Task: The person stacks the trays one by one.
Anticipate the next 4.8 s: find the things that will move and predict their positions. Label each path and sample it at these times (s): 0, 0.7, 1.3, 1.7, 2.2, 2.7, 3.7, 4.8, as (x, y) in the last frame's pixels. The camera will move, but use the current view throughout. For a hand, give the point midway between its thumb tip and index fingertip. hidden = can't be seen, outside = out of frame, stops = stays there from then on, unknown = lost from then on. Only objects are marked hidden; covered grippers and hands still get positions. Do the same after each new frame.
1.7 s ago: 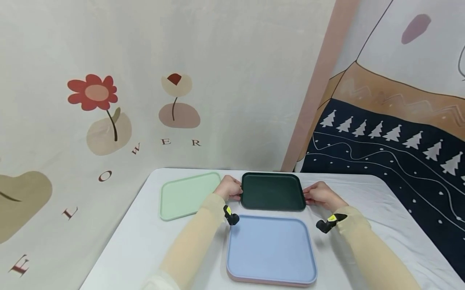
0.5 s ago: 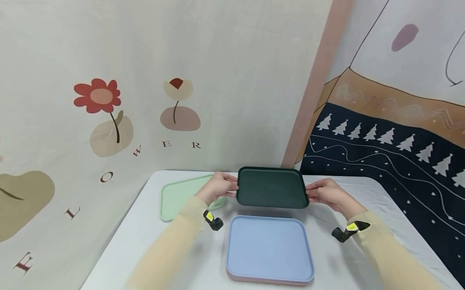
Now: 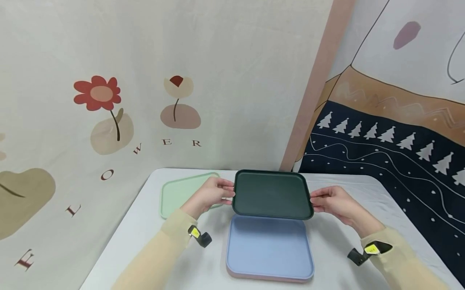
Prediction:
dark green tray: (272, 194) (271, 216) (270, 232) (270, 241) (270, 243) stops
left hand: (228, 191) (224, 212) (223, 228) (223, 236) (223, 239) (223, 240) (208, 227) (150, 203)
right hand: (304, 200) (304, 223) (304, 240) (306, 247) (305, 249) (304, 250) (301, 228) (237, 193)

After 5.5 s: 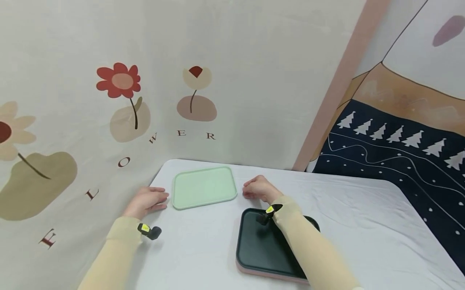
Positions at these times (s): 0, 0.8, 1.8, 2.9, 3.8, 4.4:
light green tray: (205, 188) (204, 188) (204, 184) (242, 180) (272, 203) (284, 218)
left hand: (158, 195) (164, 194) (164, 189) (195, 182) (222, 201) (233, 213)
right hand: (236, 189) (229, 189) (230, 186) (271, 185) (305, 215) (319, 234)

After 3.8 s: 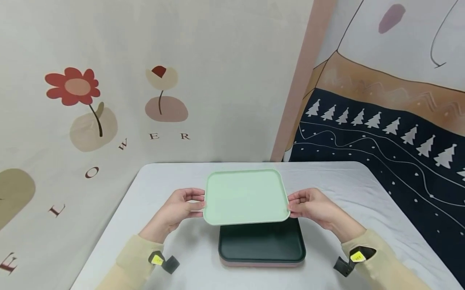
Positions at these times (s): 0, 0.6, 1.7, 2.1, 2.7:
light green tray: (246, 197) (258, 209) (261, 226) stops
left hand: (199, 200) (210, 211) (214, 228) stops
right hand: (280, 204) (294, 220) (296, 238) stops

